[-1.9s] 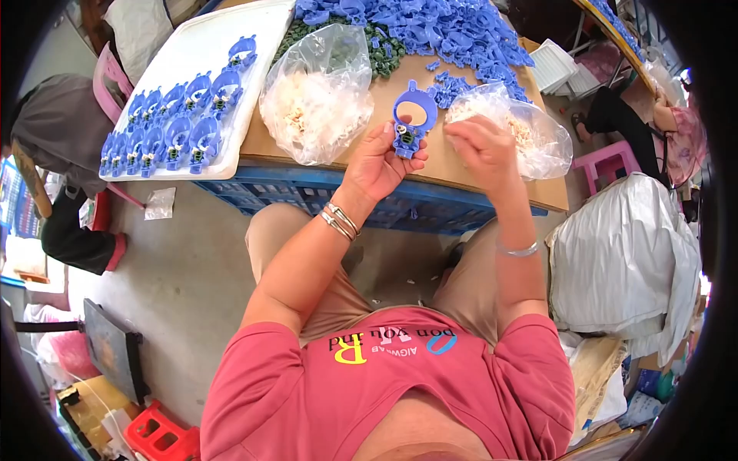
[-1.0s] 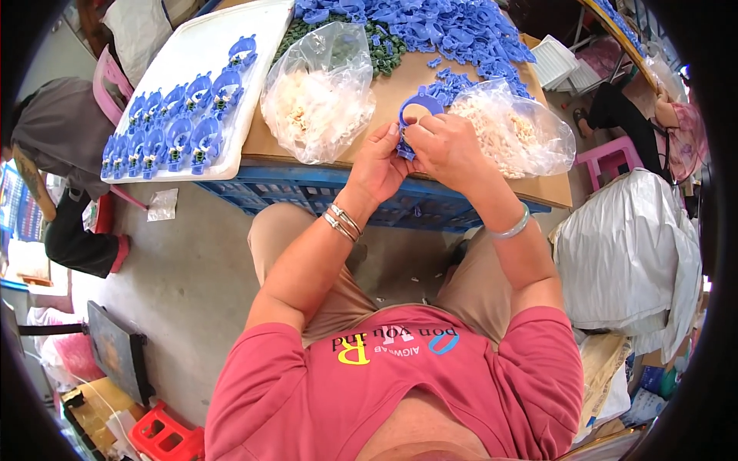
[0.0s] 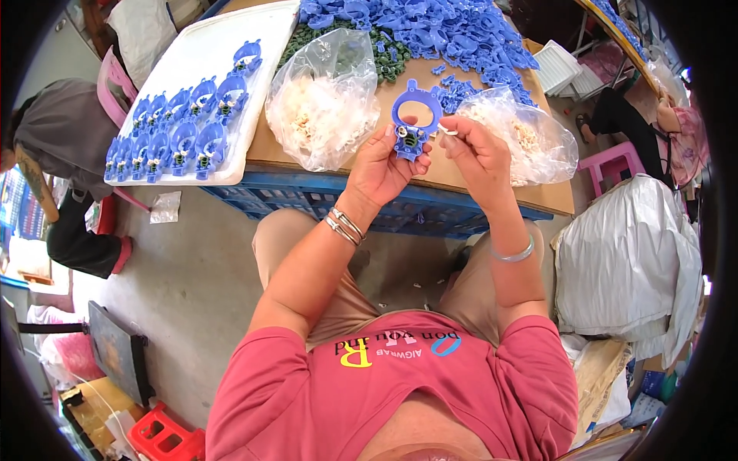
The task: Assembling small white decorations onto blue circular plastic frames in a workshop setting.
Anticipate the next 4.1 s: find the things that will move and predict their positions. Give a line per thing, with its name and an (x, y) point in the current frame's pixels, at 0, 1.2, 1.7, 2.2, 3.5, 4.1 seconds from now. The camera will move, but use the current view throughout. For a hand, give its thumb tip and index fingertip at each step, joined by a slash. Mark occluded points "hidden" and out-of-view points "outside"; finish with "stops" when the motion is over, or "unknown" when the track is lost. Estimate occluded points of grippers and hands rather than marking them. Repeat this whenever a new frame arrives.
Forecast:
blue bear-shaped ring frame with green insert: (413, 122) (423, 129) (426, 127) (428, 127) (425, 130) (432, 130)
small white plastic peg: (444, 130) (428, 137) (431, 138) (431, 138) hidden hidden
left hand: (390, 125)/(413, 121) (402, 134)/(421, 129) (407, 138)/(423, 126) (407, 140)/(420, 127) (405, 136)/(423, 138) (415, 148)/(427, 129)
right hand: (450, 138)/(445, 124) (433, 144)/(439, 138) (439, 144)/(441, 142) (437, 147)/(440, 145) (438, 158)/(438, 149) (440, 141)/(439, 146)

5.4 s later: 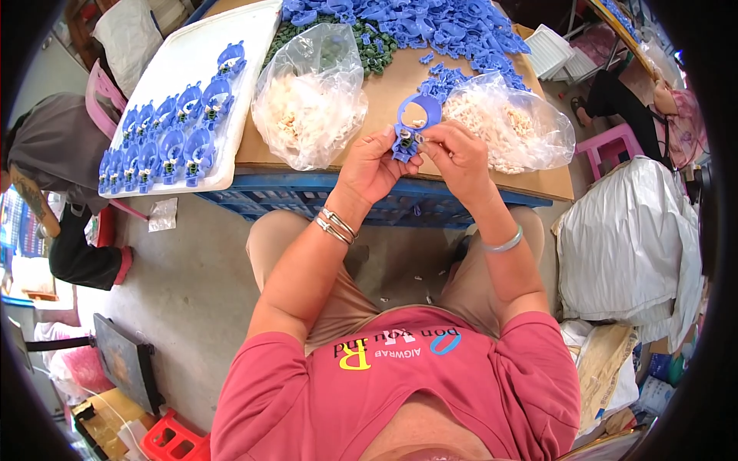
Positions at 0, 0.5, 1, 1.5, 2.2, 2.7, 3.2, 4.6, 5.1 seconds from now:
blue bear-shaped ring frame with green insert: (413, 124) (412, 125) (412, 126) (411, 120) (415, 117) (412, 117) (407, 117) (433, 137) (408, 125)
left hand: (388, 127)/(409, 133) (390, 130)/(409, 136) (387, 125)/(408, 132) (390, 127)/(407, 129) (394, 130)/(408, 120) (390, 128)/(409, 119) (378, 120)/(399, 119) (422, 164)/(429, 146) (388, 132)/(399, 127)
right hand: (425, 148)/(425, 140) (422, 145)/(426, 143) (426, 147)/(426, 144) (430, 134)/(432, 132) (427, 132)/(425, 131) (431, 127)/(434, 124) (412, 147)/(410, 124) (442, 123)/(439, 129) (439, 123)/(437, 106)

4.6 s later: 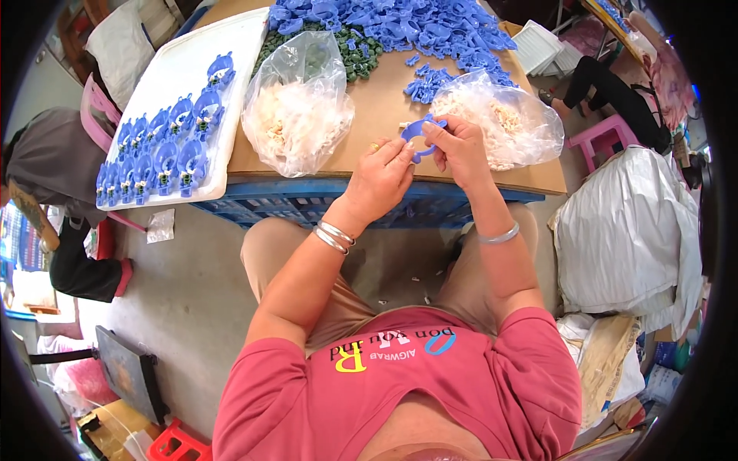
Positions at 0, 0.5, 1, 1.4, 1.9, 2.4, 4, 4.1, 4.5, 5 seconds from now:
blue bear-shaped ring frame with green insert: (420, 138) (395, 128) (393, 129) (407, 135) (421, 154) (422, 157) (366, 114) stops
left hand: (410, 165)/(416, 147) (375, 135)/(385, 130) (375, 135)/(384, 132) (378, 138)/(393, 139) (388, 148)/(406, 155) (386, 149)/(407, 155) (350, 127)/(356, 121) stops
right hand: (429, 124)/(426, 129) (425, 124)/(423, 107) (422, 127)/(424, 105) (439, 118)/(436, 109) (413, 158)/(414, 147) (411, 161)/(415, 152) (443, 107)/(440, 99) (441, 104)/(438, 98) (410, 97)/(420, 91) (434, 98)/(429, 95)

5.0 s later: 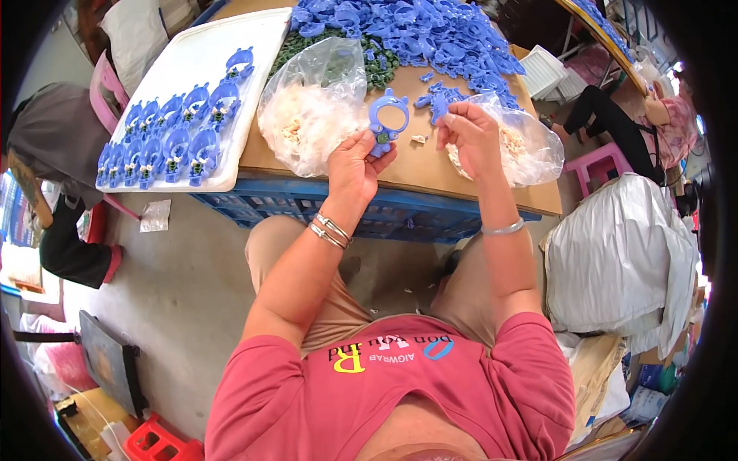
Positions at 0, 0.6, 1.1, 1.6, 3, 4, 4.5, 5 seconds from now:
blue bear-shaped ring frame with green insert: (386, 123) (401, 131) (408, 138) (409, 147) (386, 129) (378, 118) (394, 122) (401, 131)
small blue plastic toy arm: (442, 112) (440, 148) (417, 149) hidden (383, 122) (373, 113) (380, 114) (390, 124)
left hand: (369, 132)/(375, 130) (381, 139)/(390, 135) (393, 143)/(399, 143) (397, 147)/(404, 150) (368, 136)/(373, 135) (361, 126)/(368, 124) (371, 128)/(379, 126) (378, 134)/(386, 134)
right hand: (449, 115)/(444, 111) (449, 148)/(440, 133) (430, 153)/(428, 142) (425, 160)/(419, 151) (456, 113)/(455, 100) (432, 106)/(429, 98) (409, 133)/(403, 130) (412, 141)/(406, 136)

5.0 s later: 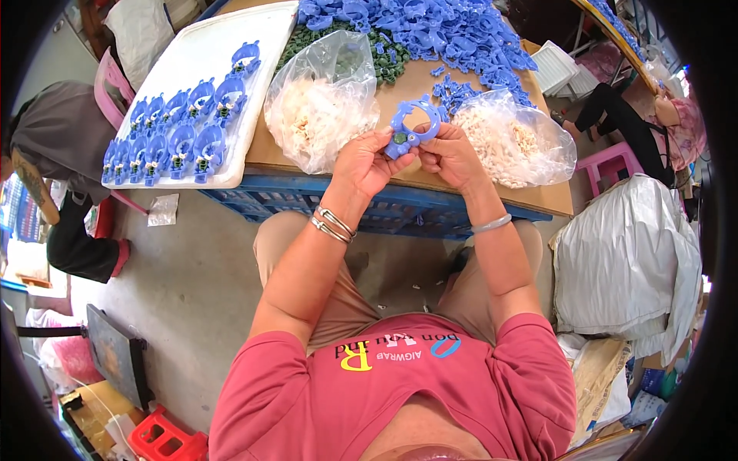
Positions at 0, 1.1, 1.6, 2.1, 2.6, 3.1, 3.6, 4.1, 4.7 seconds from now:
blue bear-shaped ring frame with green insert: (411, 128) (403, 121) (408, 121) (409, 121) (413, 115) (421, 121) (417, 123) (410, 112) (424, 117)
small blue plastic toy arm: hidden (421, 142) (422, 137) (422, 133) (425, 125) (434, 129) (425, 125) (423, 120) hidden
left hand: (387, 131)/(395, 131) (385, 126)/(391, 125) (391, 129)/(396, 127) (392, 131)/(398, 127) (392, 131)/(395, 121) (398, 134)/(405, 127) (404, 138)/(413, 126) (402, 136)/(401, 119) (410, 145)/(410, 123)
right hand: (422, 138)/(416, 133) (428, 146)/(428, 138) (425, 142)/(425, 126) (426, 136)/(436, 110) (426, 134)/(418, 115) (433, 140)/(428, 109) (436, 132)/(434, 102) (427, 131)/(434, 104) (427, 137)/(428, 109)

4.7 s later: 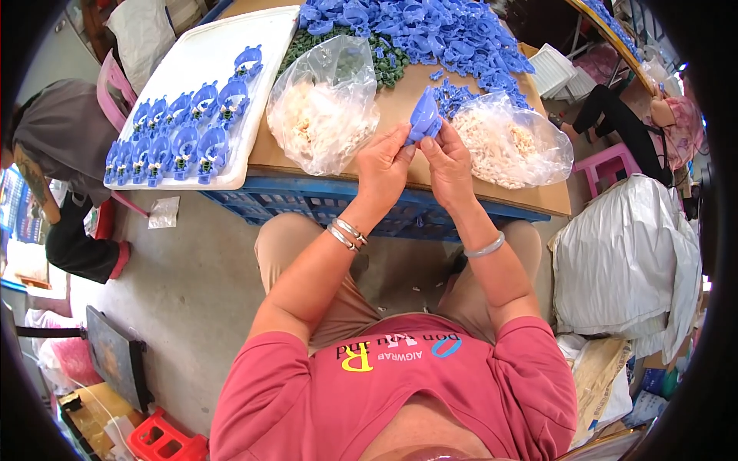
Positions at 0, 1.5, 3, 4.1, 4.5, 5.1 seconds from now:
blue bear-shaped ring frame with green insert: (423, 119) (196, 44) (219, 66) stops
empty blue bear-shaped ring frame: hidden hidden hidden (423, 47) (418, 108) (393, 128)
left hand: (409, 147)/(409, 125) (197, 59)/(193, 56) (415, 149)/(417, 136) (394, 129)/(395, 123) (374, 113)/(393, 112) (372, 124)/(392, 126)
right hand: (426, 139)/(427, 111) (429, 151)/(436, 127) (426, 151)/(428, 130) (425, 36)/(431, 30) (448, 101)/(433, 90) (443, 109)/(435, 108)

